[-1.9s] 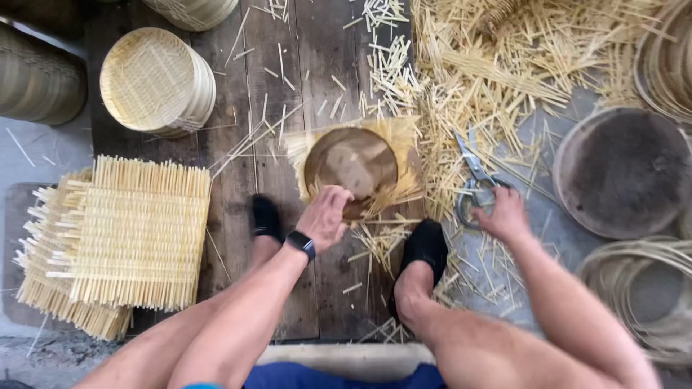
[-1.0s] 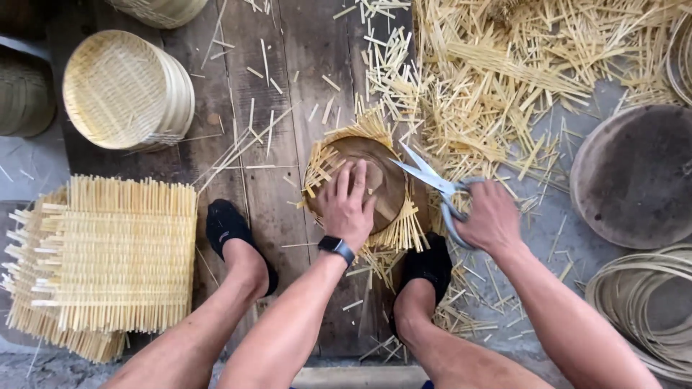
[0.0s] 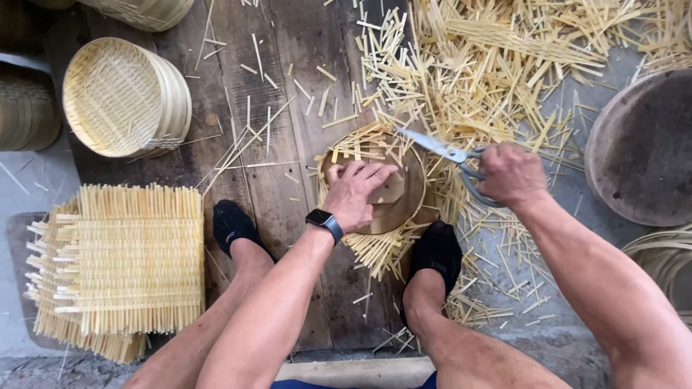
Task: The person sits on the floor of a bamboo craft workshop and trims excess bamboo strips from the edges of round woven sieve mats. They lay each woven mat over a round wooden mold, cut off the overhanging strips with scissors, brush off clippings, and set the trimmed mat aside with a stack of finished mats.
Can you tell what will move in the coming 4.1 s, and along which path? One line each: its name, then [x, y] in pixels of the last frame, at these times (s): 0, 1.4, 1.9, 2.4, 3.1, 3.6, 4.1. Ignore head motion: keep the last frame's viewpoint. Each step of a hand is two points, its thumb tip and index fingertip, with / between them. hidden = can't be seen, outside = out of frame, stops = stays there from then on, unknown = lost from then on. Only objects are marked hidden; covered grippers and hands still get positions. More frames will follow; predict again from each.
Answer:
large metal scissors: [460, 158] [446, 157] [443, 159] [442, 148] [448, 160] [441, 162] [432, 158]
left hand: [364, 205]/[394, 165] [387, 224]/[368, 159] [380, 206]/[350, 156] [378, 210]/[374, 156] [364, 213]/[377, 168] [399, 222]/[391, 189] [396, 229]/[391, 210]
right hand: [479, 165]/[497, 164] [474, 168]/[484, 161] [458, 173]/[475, 155] [454, 169]/[483, 147] [470, 168]/[484, 164] [445, 172]/[472, 153] [452, 171]/[469, 152]

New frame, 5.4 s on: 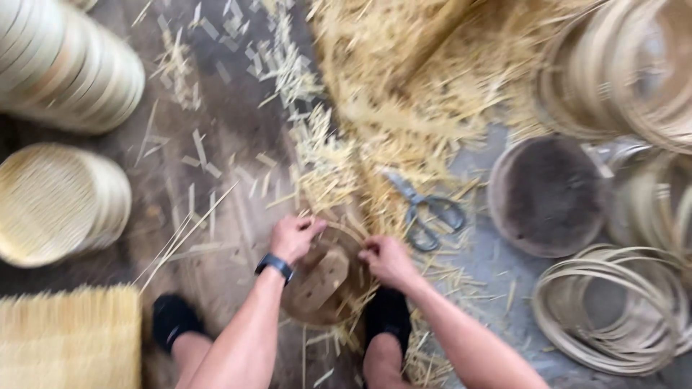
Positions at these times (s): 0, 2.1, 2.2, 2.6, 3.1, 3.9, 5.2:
round wooden mold with handle: [324, 274] [326, 241] [339, 249] [348, 251] [406, 240] [328, 233] hidden
round woven bamboo sieve: [324, 274] [327, 247] [327, 247] [339, 245] [315, 244] outside hidden
woven bamboo mat: [70, 340] [70, 340] [70, 340] [70, 340] [70, 340] [70, 340] [284, 260]
right hand: [362, 253]/[366, 246] [362, 257]/[381, 229] [350, 267]/[377, 217] [345, 272]/[369, 224] [432, 259]/[423, 212] [364, 242]/[359, 234] [352, 226]/[353, 216]

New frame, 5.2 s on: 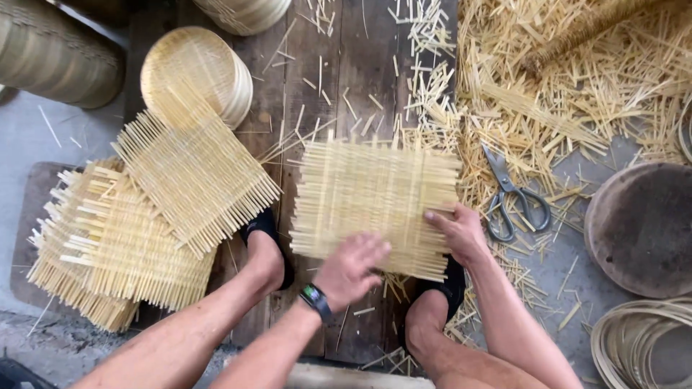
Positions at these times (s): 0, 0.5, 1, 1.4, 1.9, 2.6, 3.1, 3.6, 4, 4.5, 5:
woven bamboo mat: [374, 209] [385, 203] [372, 192] [376, 190] [382, 197] stops
single bamboo hoop: hidden hidden hidden hidden hidden hidden hidden [444, 312] [423, 291] [387, 226] [376, 198]
bunch of bamboo hoops: [647, 346] [647, 346] outside outside outside outside outside [651, 248] stops
left hand: [374, 265]/[380, 235] [340, 203]/[333, 194] [339, 193]/[309, 174] [335, 189]/[293, 161] [319, 186]/[284, 161] [309, 185]/[279, 165] [379, 174]/[361, 145] [392, 156]/[416, 208] [363, 165]/[374, 219] [334, 164]/[335, 182] [322, 179]/[323, 169]
right hand: [428, 212]/[429, 205] [442, 212]/[446, 202] outside outside [683, 279]/outside [672, 279]/[678, 285] outside [410, 229]/[407, 215] [384, 221]/[382, 206] [463, 187]/[442, 202] [426, 202]/[433, 193]

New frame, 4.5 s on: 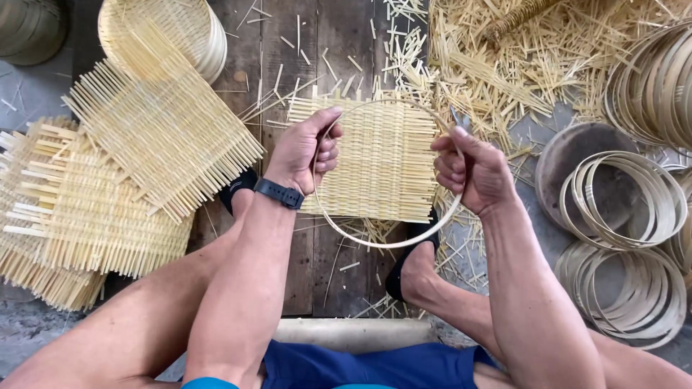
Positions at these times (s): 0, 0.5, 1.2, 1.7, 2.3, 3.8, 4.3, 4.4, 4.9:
large metal scissors: [460, 121] [460, 121] [460, 121] [460, 121] [460, 121] [460, 121] [460, 150] [459, 155] [477, 197]
woven bamboo mat: [365, 160] [365, 160] [365, 160] [365, 160] [365, 160] [381, 134] [377, 150] [379, 151] [384, 162]
single bamboo hoop: [389, 173] [366, 151] [358, 161] [362, 166] [358, 164] [382, 136] [377, 142] [380, 143] [389, 149]
left hand: [333, 111]/[334, 131] [310, 134]/[308, 124] [311, 161]/[306, 153] [314, 170]/[308, 166] [312, 168]/[306, 165] [383, 131]/[381, 106] [379, 168]/[367, 132] [391, 158]/[377, 113] [395, 168]/[413, 132]
right hand: [462, 130]/[441, 147] [416, 152]/[420, 145] [404, 152]/[409, 147] [408, 155]/[412, 153] [403, 157]/[408, 151] [492, 126]/[494, 126] [461, 180]/[479, 162] [461, 184]/[474, 168] [459, 196]/[472, 203]

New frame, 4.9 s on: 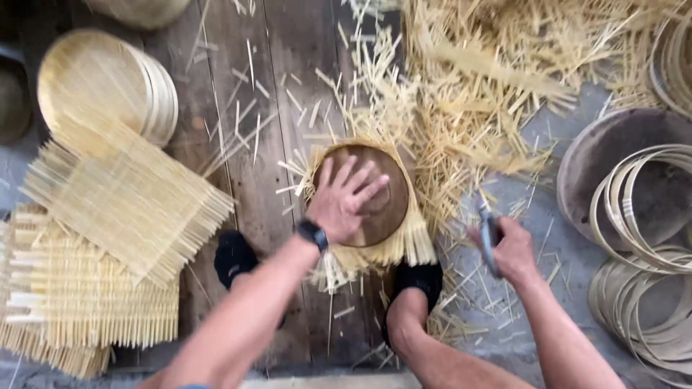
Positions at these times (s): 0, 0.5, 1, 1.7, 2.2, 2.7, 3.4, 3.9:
large metal scissors: [488, 231] [444, 186] [437, 169] [438, 174] [437, 170] [421, 170] [420, 173] [415, 167]
left hand: [376, 211]/[386, 174] [397, 208]/[378, 181] [391, 223]/[386, 192] [384, 210]/[343, 168] [373, 219]/[353, 166] [359, 225]/[378, 177] [369, 239]/[389, 202] [381, 229]/[375, 192]
right hand: [466, 230]/[487, 233] [448, 197]/[472, 194] [442, 177]/[470, 168] [456, 178]/[472, 179] [446, 184]/[470, 170] [446, 178]/[459, 169] [438, 184]/[459, 172] [439, 172]/[455, 165]

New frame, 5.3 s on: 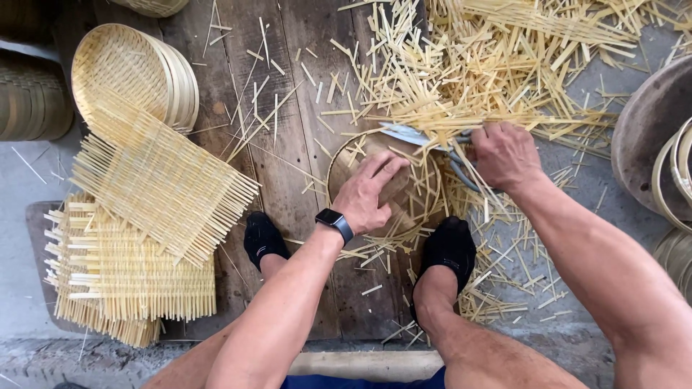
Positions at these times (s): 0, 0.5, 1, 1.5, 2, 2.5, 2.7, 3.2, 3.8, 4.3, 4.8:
large metal scissors: [443, 144] [540, 117] [550, 119] stops
round wooden mold with handle: [384, 186] [403, 190] [409, 190] [414, 187] [409, 173] [405, 175] [415, 179] [399, 203] [434, 188] [383, 162] [377, 150]
woven bamboo mat: [384, 186] [409, 192] [421, 178] [426, 194] [417, 188] [402, 197] [392, 226] [341, 221] outside outside hidden
woven bamboo mat: [165, 182] [165, 182] [165, 182] [165, 182] [165, 182] [165, 182] [165, 182] [165, 182] [165, 182] [165, 182] [141, 181]
single bamboo hoop: [384, 186] [409, 192] [421, 178] [426, 194] [417, 188] [402, 197] [392, 226] [341, 221] outside outside hidden
left hand: [382, 202]/[405, 161] [388, 158]/[361, 149] [405, 133]/[395, 138] [364, 171]/[358, 171] [359, 185]/[360, 182] [361, 195]/[361, 188] [369, 189]/[371, 170] [328, 170]/[335, 175] [382, 148]/[390, 164] [249, 206]/[229, 167] [217, 190]/[161, 178]
right hand: [476, 141]/[488, 142] [500, 162]/[536, 146] [446, 161]/[452, 162] [464, 195]/[469, 187] [452, 199]/[448, 196] [441, 201]/[461, 178] [409, 217]/[438, 169] [412, 231]/[424, 185] [448, 212]/[452, 179] [426, 181]/[418, 171] [426, 184]/[418, 186]

